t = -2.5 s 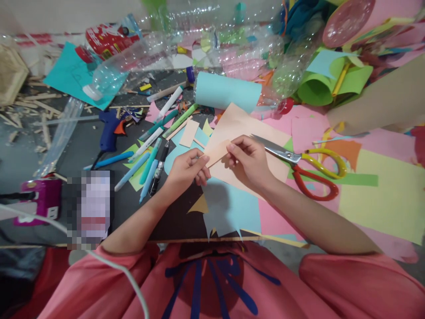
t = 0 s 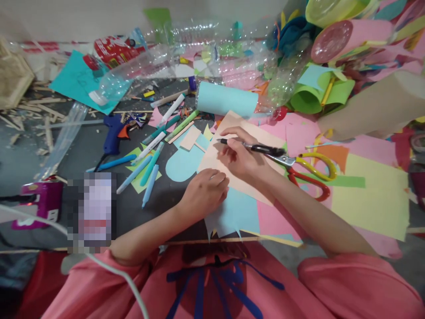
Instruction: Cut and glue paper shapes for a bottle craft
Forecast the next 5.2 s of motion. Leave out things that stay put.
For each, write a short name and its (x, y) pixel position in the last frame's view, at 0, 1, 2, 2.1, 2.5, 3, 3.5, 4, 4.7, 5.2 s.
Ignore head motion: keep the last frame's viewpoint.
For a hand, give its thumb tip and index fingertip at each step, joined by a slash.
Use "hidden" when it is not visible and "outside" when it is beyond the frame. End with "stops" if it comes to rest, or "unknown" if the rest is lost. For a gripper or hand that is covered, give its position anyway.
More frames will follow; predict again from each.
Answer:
black pen: (252, 147) (260, 189) (247, 182) (247, 182) (248, 182) (247, 180) (249, 177) (252, 160) (253, 155) (266, 148)
left hand: (225, 186)/(225, 184) (218, 192)/(226, 179) (214, 186)/(226, 180) (212, 185)/(225, 180) (213, 186)/(226, 178) (214, 187)/(227, 178) (214, 187)/(228, 178) (218, 188)/(226, 178) (214, 186)/(226, 179) (222, 192)/(228, 178)
right hand: (226, 140)/(215, 144) (238, 182)/(233, 183) (234, 173)/(226, 173) (234, 173)/(226, 173) (235, 175)/(226, 172) (234, 175)/(226, 170) (234, 174)/(230, 165) (234, 151)/(224, 146) (239, 147)/(226, 142) (242, 136)/(239, 143)

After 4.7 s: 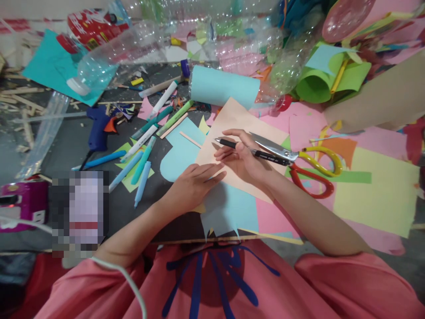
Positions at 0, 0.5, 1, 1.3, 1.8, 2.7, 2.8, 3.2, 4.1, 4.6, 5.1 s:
black pen: (252, 152) (268, 144) (258, 156) (253, 159) (251, 162) (253, 163) (250, 164) (253, 160) (253, 161) stops
left hand: (211, 183)/(224, 175) (219, 190)/(225, 175) stops
right hand: (237, 142)/(223, 136) (241, 130)/(237, 137) (224, 152)/(232, 157) (220, 155)/(225, 159) (221, 160)/(222, 165) (224, 155)/(213, 156) (223, 156)/(211, 155) (229, 145)/(218, 145) (219, 157)/(217, 157) (219, 159)/(219, 167) (220, 157)/(220, 165)

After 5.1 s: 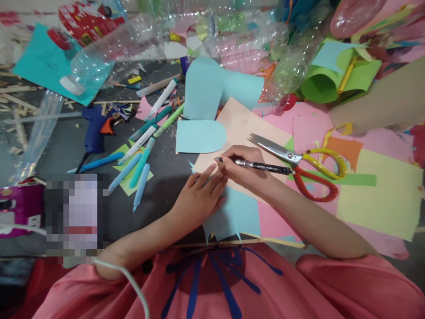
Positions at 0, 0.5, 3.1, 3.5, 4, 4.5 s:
black pen: (254, 166) (251, 166) (263, 153) (263, 151) (264, 149) (270, 148)
right hand: (221, 160)/(222, 168) (221, 161)/(221, 170) (229, 152)/(236, 161) unknown

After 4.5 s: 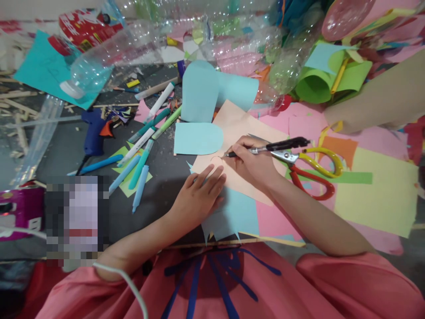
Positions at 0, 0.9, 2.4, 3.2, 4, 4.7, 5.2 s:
black pen: (267, 148) (250, 171) (250, 170) (249, 170) (269, 157) (260, 159) (260, 160)
left hand: (221, 193)/(224, 177) (204, 184)/(218, 176) (206, 185)/(220, 179) (209, 185)/(220, 179) stops
right hand: (229, 145)/(231, 158) (227, 160)/(225, 161) (227, 158)/(226, 155) (227, 159)/(226, 153) (230, 150)/(236, 159) (226, 156)/(235, 165) (227, 156)/(238, 166)

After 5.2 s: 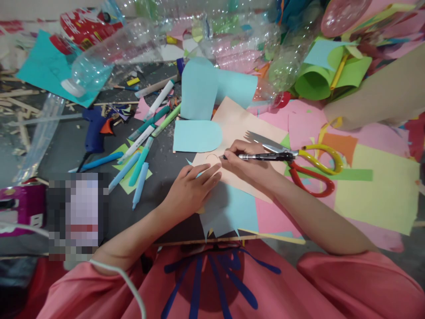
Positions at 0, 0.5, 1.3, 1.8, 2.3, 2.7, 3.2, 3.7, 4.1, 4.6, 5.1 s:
black pen: (258, 157) (260, 155) (262, 152) (265, 148) (269, 143) (269, 143) (269, 143) (270, 143) (267, 157) (249, 172) (243, 174)
left hand: (208, 185)/(220, 176) (208, 184)/(219, 175) (205, 185)/(219, 176) (206, 184)/(219, 175) (207, 184)/(219, 175) (207, 184)/(219, 175) (207, 184)/(218, 175) (206, 184)/(219, 175) (206, 185)/(220, 175) (201, 176)/(210, 172) (192, 162)/(201, 158)
right hand: (226, 153)/(237, 163) (228, 150)/(241, 160) (230, 147)/(242, 158) (232, 146)/(246, 157) (235, 145)/(248, 155) (235, 145)/(249, 155) (235, 145)/(250, 154) (234, 145)/(247, 154) (232, 142)/(229, 149) (228, 160)/(222, 157) (224, 163)/(223, 157)

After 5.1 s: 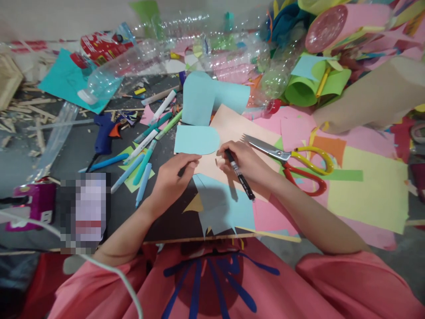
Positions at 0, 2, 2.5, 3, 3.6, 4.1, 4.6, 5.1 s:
black pen: (239, 174) (198, 190) stops
scissors with red and yellow handles: (286, 158) hidden hidden (226, 196) (225, 195) (226, 195) (231, 194) (237, 195)
small peach paper piece: (208, 165) (195, 166) (198, 168) (198, 167) (198, 167) (198, 167) (196, 165) (194, 161)
left hand: (192, 163)/(201, 160) (197, 156)/(192, 155) (197, 162)/(193, 144) (197, 160)/(193, 145) (196, 160)/(195, 173) (196, 160)/(191, 142) (194, 158)/(191, 142) (191, 156)/(186, 141)

